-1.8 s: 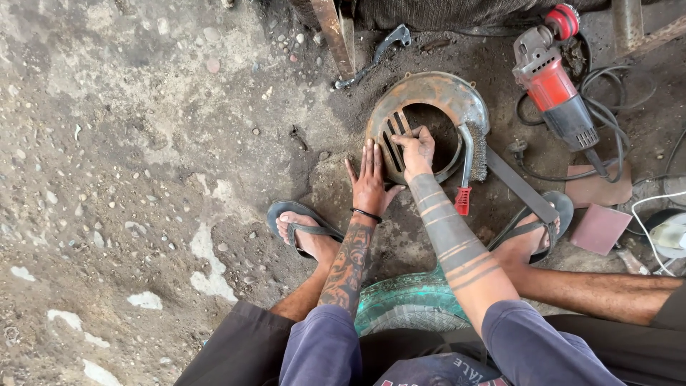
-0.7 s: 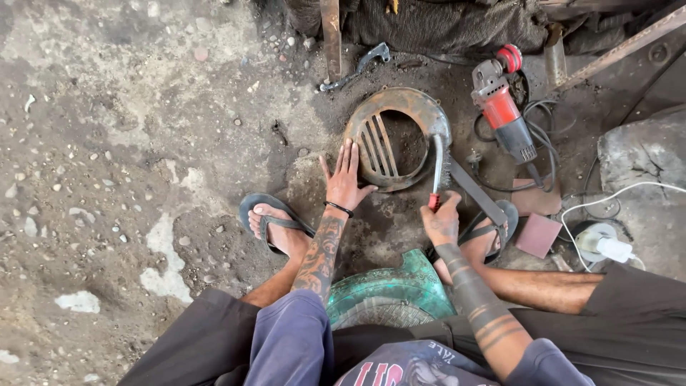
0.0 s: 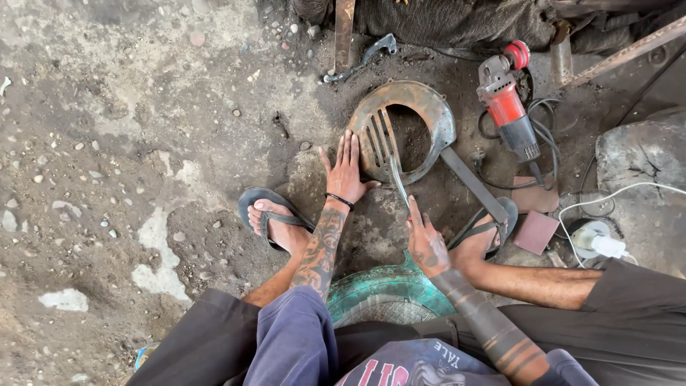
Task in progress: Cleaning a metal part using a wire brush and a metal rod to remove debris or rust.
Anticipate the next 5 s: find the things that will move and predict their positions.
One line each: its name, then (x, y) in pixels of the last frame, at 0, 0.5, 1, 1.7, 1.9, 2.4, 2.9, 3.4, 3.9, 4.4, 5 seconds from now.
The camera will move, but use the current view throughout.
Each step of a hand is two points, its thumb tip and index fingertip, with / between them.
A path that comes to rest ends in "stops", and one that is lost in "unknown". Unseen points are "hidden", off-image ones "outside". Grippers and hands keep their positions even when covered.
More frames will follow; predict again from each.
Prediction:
wire brush with red handle: (400, 184) (395, 169) (388, 149) (390, 175) (386, 153) (391, 165) (392, 166) (392, 174) (396, 169) (388, 164) (383, 170)
right hand: (409, 225)/(411, 198) (423, 213)/(407, 194) (408, 189)/(392, 168) (404, 221)/(405, 196) (382, 192)/(401, 177) (393, 214)/(398, 186) (378, 187)/(388, 163) (408, 208)/(410, 178) (402, 201)/(408, 184) (409, 212)/(394, 195) (400, 216)/(392, 190)

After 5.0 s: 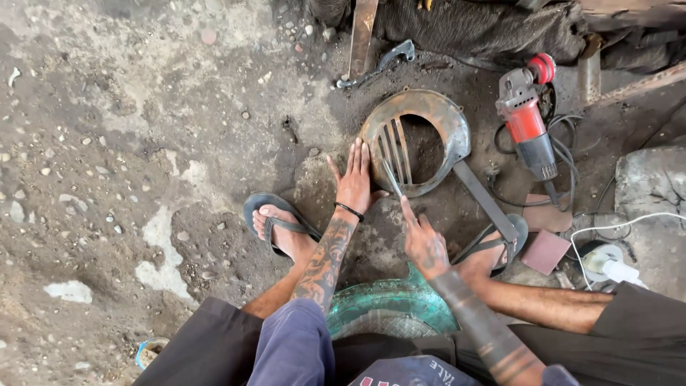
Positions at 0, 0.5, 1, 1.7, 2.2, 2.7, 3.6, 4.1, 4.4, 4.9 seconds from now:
wire brush with red handle: (394, 184) (402, 158) (449, 124) (440, 107) (420, 125) (403, 94) (420, 115) (455, 111) (448, 127) (455, 129)
right hand: (408, 229)/(402, 202) (410, 202)/(405, 171) (435, 165)/(446, 131) (430, 146)/(438, 112) (416, 159)/(423, 128) (429, 140)/(417, 115) (422, 155)/(424, 127) (452, 148)/(451, 114) (444, 164)/(447, 131) (456, 167)/(461, 137)

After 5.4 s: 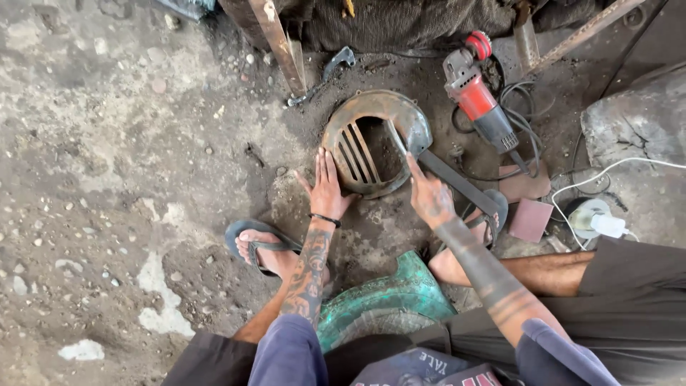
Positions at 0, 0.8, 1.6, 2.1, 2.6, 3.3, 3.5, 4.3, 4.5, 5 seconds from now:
rusty round slotted metal cover: (375, 143) (375, 143) (374, 139) (377, 166) (354, 197) (361, 200) (356, 192) (362, 191) stops
wire brush with red handle: (401, 146) (426, 117) (499, 163) (511, 155) (429, 197) (424, 202) (421, 204) (419, 210) (419, 211) (426, 204)
left hand: (356, 195)/(327, 150) (359, 195)/(328, 149) (416, 170)/(398, 142) (366, 188)/(366, 171) (358, 221)/(351, 207) (356, 228)/(350, 213) (355, 223)/(348, 209) (359, 220)/(350, 209) (362, 218)/(353, 209) (364, 218)/(355, 206)
right hand: (411, 171)/(406, 143) (426, 155)/(430, 126) (498, 202)/(502, 176) (505, 193)/(498, 175) (452, 225)/(448, 222) (444, 226)/(447, 227) (445, 228)/(449, 225) (448, 232)/(455, 233) (447, 228)/(457, 228) (452, 223)/(461, 227)

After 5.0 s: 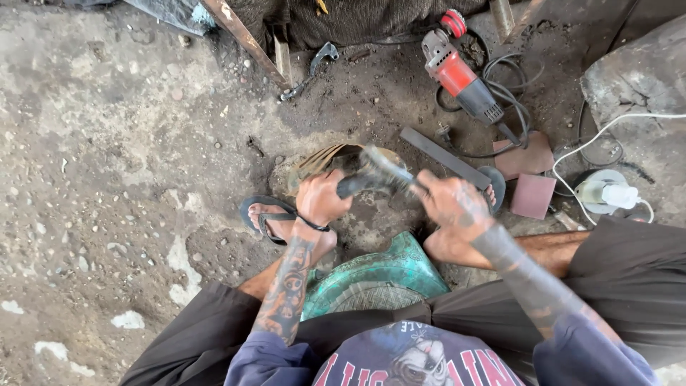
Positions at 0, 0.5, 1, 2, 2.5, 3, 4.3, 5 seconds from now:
rusty round slotted metal cover: (349, 172) (350, 170) (349, 171) (349, 178) (347, 180) (340, 190) (333, 188) (332, 183)
wire brush with red handle: (391, 170) (399, 161) (400, 160) (403, 167) (439, 126) (414, 170) (375, 199) (420, 145)
left hand: (348, 194)/(340, 183) (349, 195)/(339, 185) (352, 197)/(343, 186) (346, 197)/(338, 186) (326, 196)/(321, 190) (311, 195)/(307, 196) (316, 191)/(300, 196) (311, 185)/(298, 190)
right hand: (416, 187)/(427, 191) (418, 184)/(430, 186) (416, 185)/(429, 188) (422, 182)/(433, 184) (449, 148)/(444, 155) (435, 179)/(434, 186) (402, 202)/(398, 201) (436, 163)/(438, 164)

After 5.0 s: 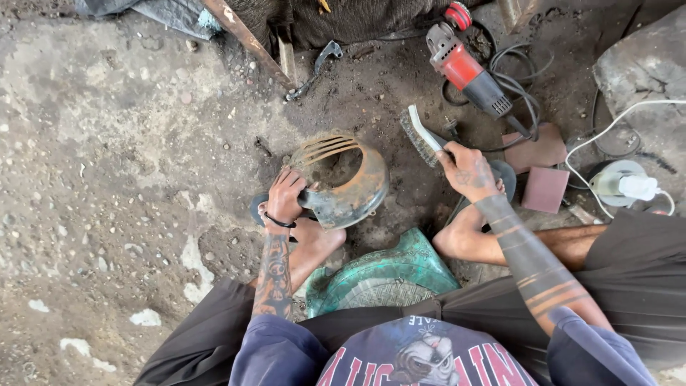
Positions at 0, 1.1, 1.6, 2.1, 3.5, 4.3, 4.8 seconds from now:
rusty round slotted metal cover: (338, 179) (347, 161) (346, 160) (334, 156) (352, 157) (360, 164) (329, 192)
wire brush with red handle: (424, 137) (440, 134) (441, 133) (442, 133) (431, 142) (425, 141) (379, 174)
left hand: (317, 182)/(304, 187) (316, 156)/(313, 156) (299, 148)/(309, 155) (293, 155)/(305, 161) (303, 170)/(290, 168) (325, 165)/(321, 162) (303, 178)/(296, 164)
right hand: (441, 155)/(444, 156) (441, 147)/(438, 150) (444, 147)/(440, 147) (444, 149)/(440, 148) (435, 158)/(432, 156) (432, 162)/(431, 157) (401, 197)/(395, 179)

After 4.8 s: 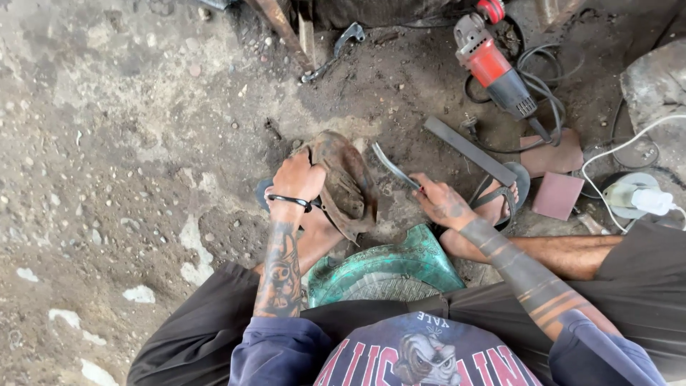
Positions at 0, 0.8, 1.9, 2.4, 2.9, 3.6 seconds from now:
wire brush with red handle: (394, 169) (347, 154) (364, 153) (375, 161) (380, 167) (372, 150)
left hand: (318, 167)/(310, 152) (307, 168)/(299, 139) (319, 169)/(316, 137) (320, 164)/(316, 134) (319, 164)/(317, 136) (328, 169)/(328, 132)
right hand: (416, 195)/(411, 176) (378, 172)/(359, 157) (406, 171)/(378, 161) (427, 171)/(425, 174) (425, 178)/(415, 172) (401, 178)/(386, 162)

